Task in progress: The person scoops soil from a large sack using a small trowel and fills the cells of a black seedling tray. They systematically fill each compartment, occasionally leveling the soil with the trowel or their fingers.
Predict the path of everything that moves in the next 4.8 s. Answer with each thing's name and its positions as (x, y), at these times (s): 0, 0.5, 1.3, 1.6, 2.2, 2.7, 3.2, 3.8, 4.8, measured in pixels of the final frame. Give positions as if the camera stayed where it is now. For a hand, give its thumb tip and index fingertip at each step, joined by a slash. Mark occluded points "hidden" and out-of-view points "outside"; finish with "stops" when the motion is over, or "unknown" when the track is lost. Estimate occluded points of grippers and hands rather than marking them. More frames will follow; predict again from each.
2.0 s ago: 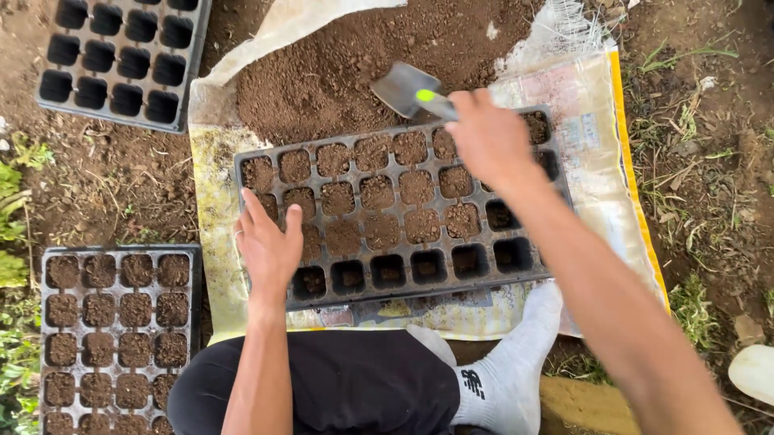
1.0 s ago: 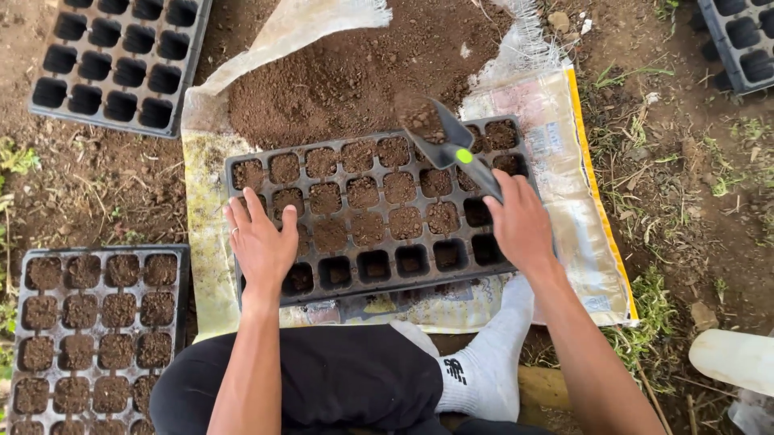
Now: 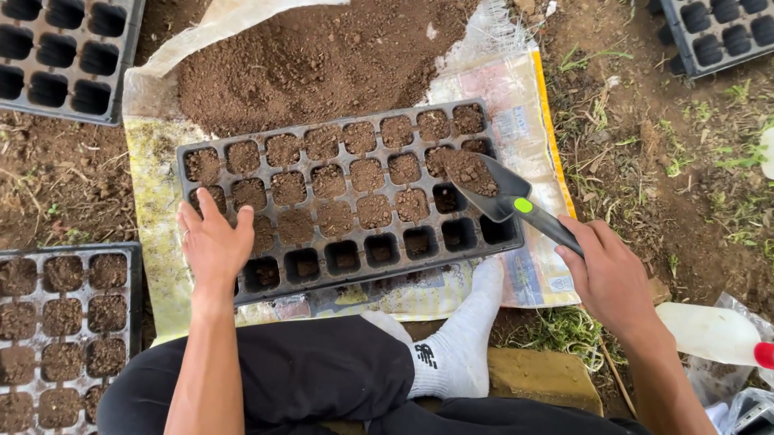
small dark trowel with green dot: (512, 201) (503, 199) (482, 203) (477, 202) (469, 206) (471, 207) (476, 205) (462, 201) (536, 204)
left hand: (245, 208)/(196, 191) (249, 209)/(199, 193) (249, 210)/(200, 191) (251, 211)/(201, 193) (251, 211)/(202, 194) (251, 212)/(203, 195) (251, 212)/(205, 195) (250, 212)/(204, 196) (252, 211)/(212, 198)
right hand: (561, 249)/(563, 219) (555, 248)/(558, 218) (534, 249)/(535, 219) (527, 247)/(528, 217) (519, 253)/(521, 222) (521, 252)/(524, 222) (528, 250)/(528, 218) (513, 244)/(513, 216) (580, 263)/(587, 231)

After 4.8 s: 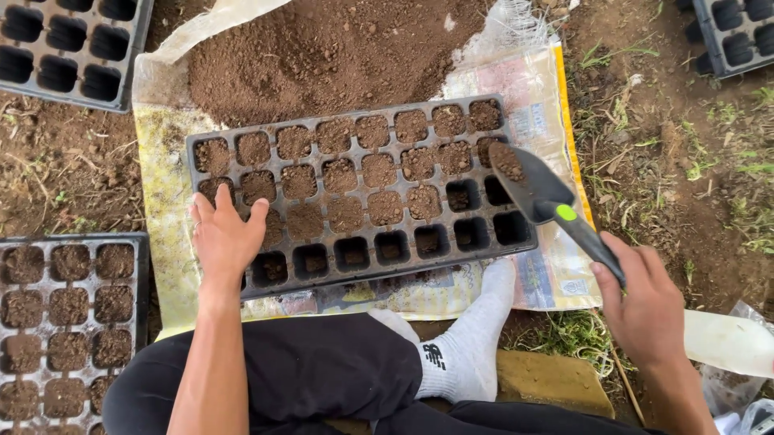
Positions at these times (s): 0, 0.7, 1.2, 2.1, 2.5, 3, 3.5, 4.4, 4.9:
small dark trowel with green dot: (554, 205) (573, 194) (519, 205) (473, 181) (453, 184) (458, 187) (483, 163) (500, 150) (518, 160)
right hand: (597, 268)/(606, 235) (627, 255)/(638, 217) (584, 259)/(571, 238) (531, 224)/(515, 213) (520, 222)/(499, 209) (519, 231)/(504, 213) (539, 203)/(527, 189) (554, 197)/(540, 185) (569, 214)/(549, 200)

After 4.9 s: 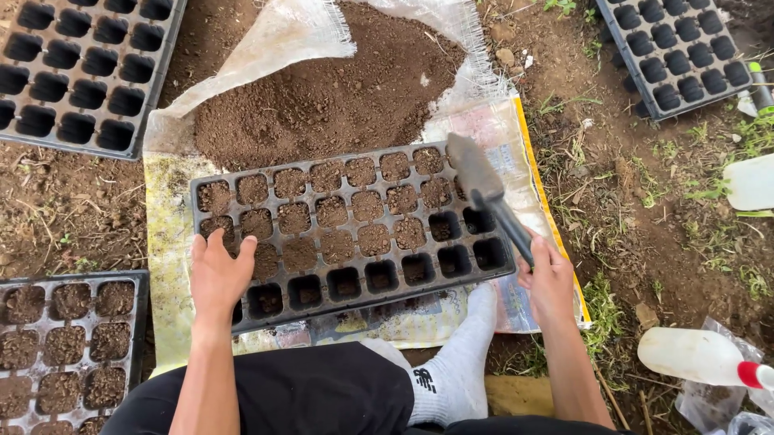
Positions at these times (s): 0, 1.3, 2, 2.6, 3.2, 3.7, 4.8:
small dark trowel with green dot: (489, 195) (499, 237) (491, 227) (481, 233) (463, 222) (469, 223) (353, 115)
right hand: (537, 241)/(519, 229) (552, 290)/(545, 263) (547, 273)/(536, 247) (548, 271)/(534, 254) (518, 249)/(509, 234) (528, 250)/(517, 236) (376, 155)/(379, 134)

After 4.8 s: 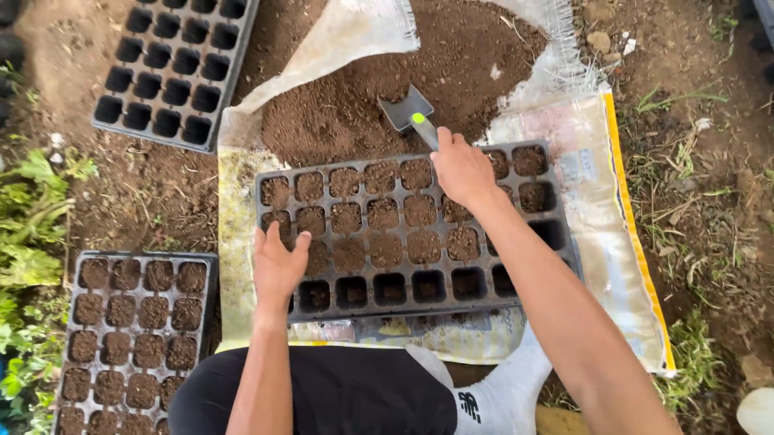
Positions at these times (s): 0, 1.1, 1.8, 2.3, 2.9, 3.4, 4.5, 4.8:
small dark trowel with green dot: (414, 115) (592, 247) (599, 259) (590, 240) (590, 248) (595, 260) (591, 246) (597, 249)
right hand: (435, 157)/(441, 134) (641, 321)/(640, 285) (654, 326)/(659, 292) (648, 296)/(648, 264) (639, 310)/(646, 275) (647, 329)/(650, 288) (639, 296)/(640, 267) (651, 304)/(650, 271)

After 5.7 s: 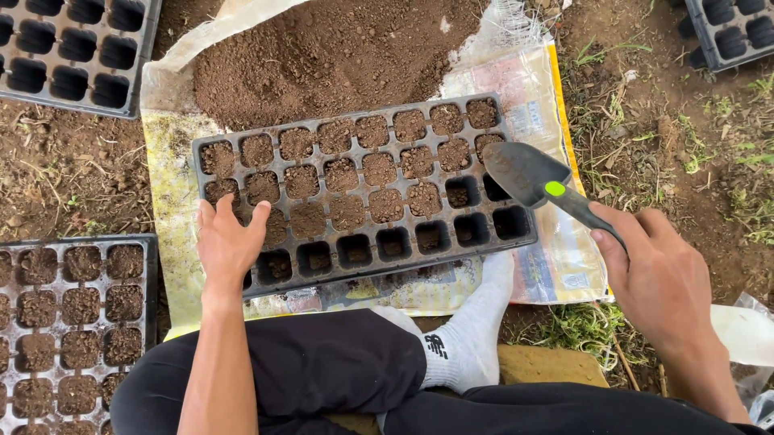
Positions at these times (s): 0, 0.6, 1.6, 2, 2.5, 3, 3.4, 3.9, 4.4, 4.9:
small dark trowel with green dot: (544, 184) (503, 147) (360, 76) (351, 63) (404, 66) (422, 52) (418, 82) (436, 93) (518, 197) (527, 234)
right hand: (601, 236)/(599, 206) (571, 203)/(575, 164) (389, 118)/(398, 105) (375, 104)/(386, 98) (431, 120)/(435, 106) (454, 107)/(456, 89) (454, 138)/(457, 117) (472, 147)/(472, 127) (586, 246)/(577, 214) (599, 286)/(587, 254)

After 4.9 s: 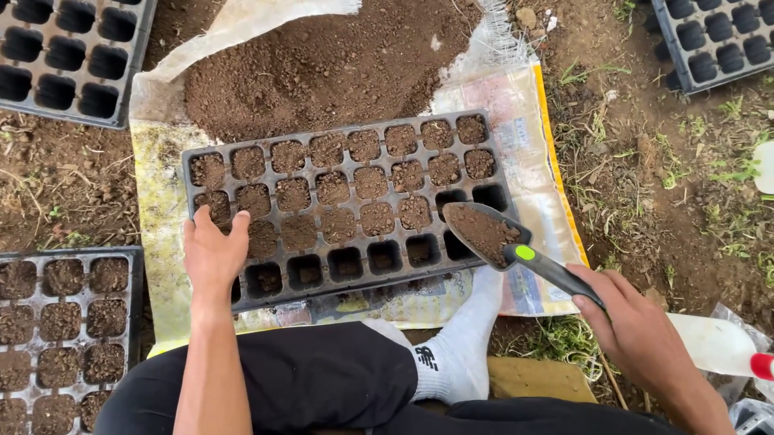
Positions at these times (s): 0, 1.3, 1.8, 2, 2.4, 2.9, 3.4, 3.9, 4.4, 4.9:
right hand: (581, 298)/(570, 267) (560, 308)/(554, 269) (567, 322)/(562, 282) (563, 321)/(555, 280) (560, 316)/(556, 279) (569, 316)/(561, 279) (577, 304)/(565, 263) (578, 294)/(569, 255) (587, 297)/(574, 259) (575, 297)/(564, 257)

